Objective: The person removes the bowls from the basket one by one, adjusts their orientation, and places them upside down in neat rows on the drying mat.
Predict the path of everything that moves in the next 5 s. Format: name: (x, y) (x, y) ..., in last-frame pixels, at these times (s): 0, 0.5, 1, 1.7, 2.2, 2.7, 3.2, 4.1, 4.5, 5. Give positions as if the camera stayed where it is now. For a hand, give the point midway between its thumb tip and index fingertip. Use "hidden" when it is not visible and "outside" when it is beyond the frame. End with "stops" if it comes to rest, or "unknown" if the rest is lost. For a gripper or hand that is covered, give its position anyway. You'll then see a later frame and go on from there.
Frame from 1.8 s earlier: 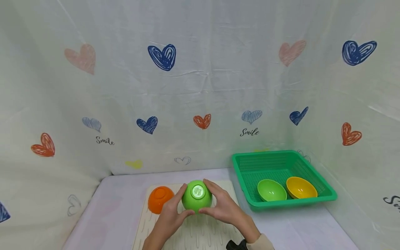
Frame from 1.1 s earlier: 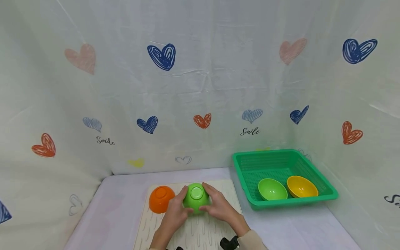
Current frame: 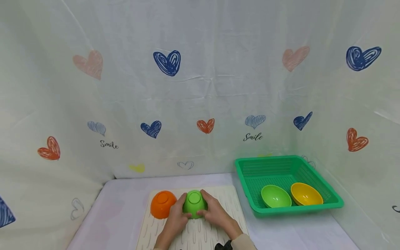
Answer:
left hand: (186, 207) (185, 205) (185, 203) (142, 209) (141, 221) stops
right hand: (197, 203) (196, 201) (197, 201) (196, 200) (196, 199) (203, 179) (229, 156) (265, 171) (269, 179) (268, 185)

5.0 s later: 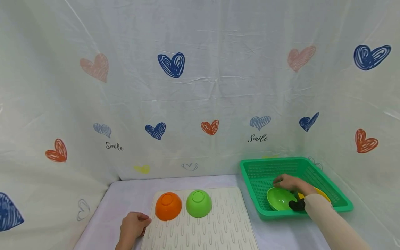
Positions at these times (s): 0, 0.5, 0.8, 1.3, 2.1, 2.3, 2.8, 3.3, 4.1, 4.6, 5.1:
green plastic bowl: (281, 199) (280, 199) (273, 197) (270, 190) (263, 188) (258, 191) (240, 202) (225, 210) (226, 222) (227, 220) (225, 224)
left hand: (145, 225) (146, 225) (146, 225) (145, 224) (146, 226) (146, 226) (146, 226) (146, 225) (144, 224) (175, 203) (211, 222)
right hand: (274, 187) (277, 191) (278, 190) (276, 184) (267, 181) (261, 184) (243, 192) (231, 201) (233, 215) stops

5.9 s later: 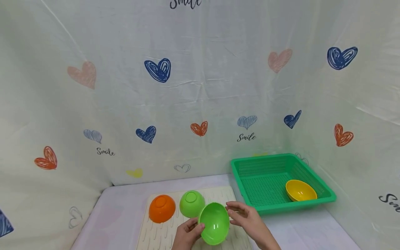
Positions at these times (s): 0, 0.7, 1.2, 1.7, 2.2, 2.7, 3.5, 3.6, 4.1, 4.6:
green plastic bowl: (214, 223) (214, 216) (216, 213) (218, 210) (220, 203) (221, 200) (220, 202) (220, 202) (216, 202) (216, 202)
left hand: (203, 223) (210, 224) (210, 220) (212, 214) (214, 208) (215, 204) (236, 202) (230, 202) (197, 203) (156, 212)
right hand: (226, 209) (218, 208) (217, 211) (220, 210) (222, 205) (223, 201) unknown

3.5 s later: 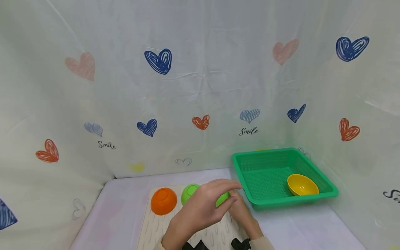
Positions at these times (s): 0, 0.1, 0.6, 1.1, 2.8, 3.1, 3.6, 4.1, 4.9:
yellow plastic bowl: (302, 186) (302, 186) (302, 186) (302, 186) (289, 187) (285, 181) (275, 175) (259, 175) (224, 189)
left hand: (238, 197) (232, 197) (198, 198) (158, 206) (143, 220) stops

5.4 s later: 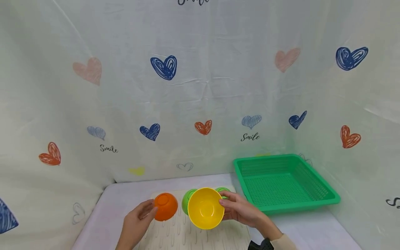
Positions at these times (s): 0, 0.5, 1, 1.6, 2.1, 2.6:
yellow plastic bowl: (206, 208) (195, 214) (187, 221) (177, 224) (177, 227) (165, 236)
left hand: (154, 205) (183, 211) (175, 215) (177, 230) (176, 233) (157, 238)
right hand: (215, 201) (203, 206) (195, 211) (188, 212) (176, 226) (163, 237)

